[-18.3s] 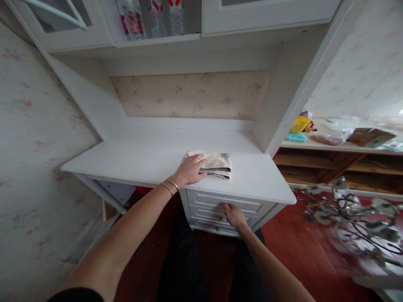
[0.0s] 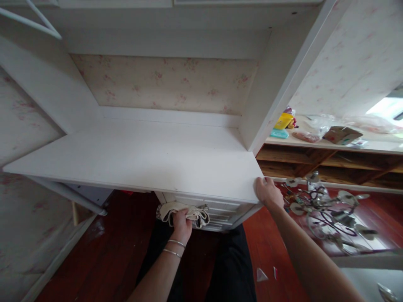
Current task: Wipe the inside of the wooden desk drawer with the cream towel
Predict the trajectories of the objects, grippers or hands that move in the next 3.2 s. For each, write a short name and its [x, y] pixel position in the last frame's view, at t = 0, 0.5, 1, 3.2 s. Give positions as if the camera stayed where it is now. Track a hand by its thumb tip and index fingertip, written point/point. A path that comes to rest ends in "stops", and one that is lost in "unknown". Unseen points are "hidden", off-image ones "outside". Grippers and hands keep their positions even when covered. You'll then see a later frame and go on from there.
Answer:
cream patterned towel: [183, 214] [186, 207] [236, 216] [196, 167]
left hand: [190, 209]/[184, 205] [189, 201]/[185, 191] [244, 210]/[241, 203] [193, 179]/[201, 173]

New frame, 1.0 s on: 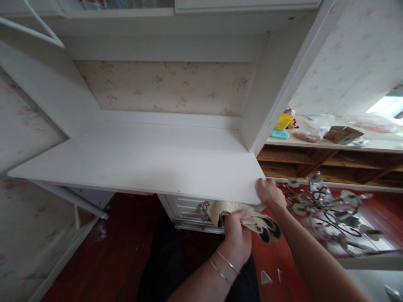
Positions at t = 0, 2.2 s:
cream patterned towel: [238, 217] [198, 169]
left hand: [246, 211]/[243, 204] [194, 181]/[203, 175]

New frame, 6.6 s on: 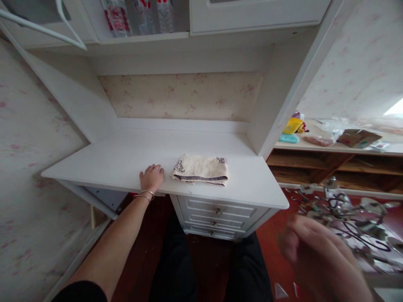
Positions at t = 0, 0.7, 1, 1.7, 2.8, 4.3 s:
left hand: [161, 169]/[161, 166] [162, 168]/[161, 166] [161, 169]/[161, 166] [161, 169]/[161, 166] [161, 169]/[161, 166] [221, 210]/[220, 216]
right hand: [294, 222]/[287, 240] [266, 179]/[264, 183] [266, 179]/[264, 182] [268, 181]/[265, 181] [267, 180]/[264, 181] [260, 180]/[262, 186]

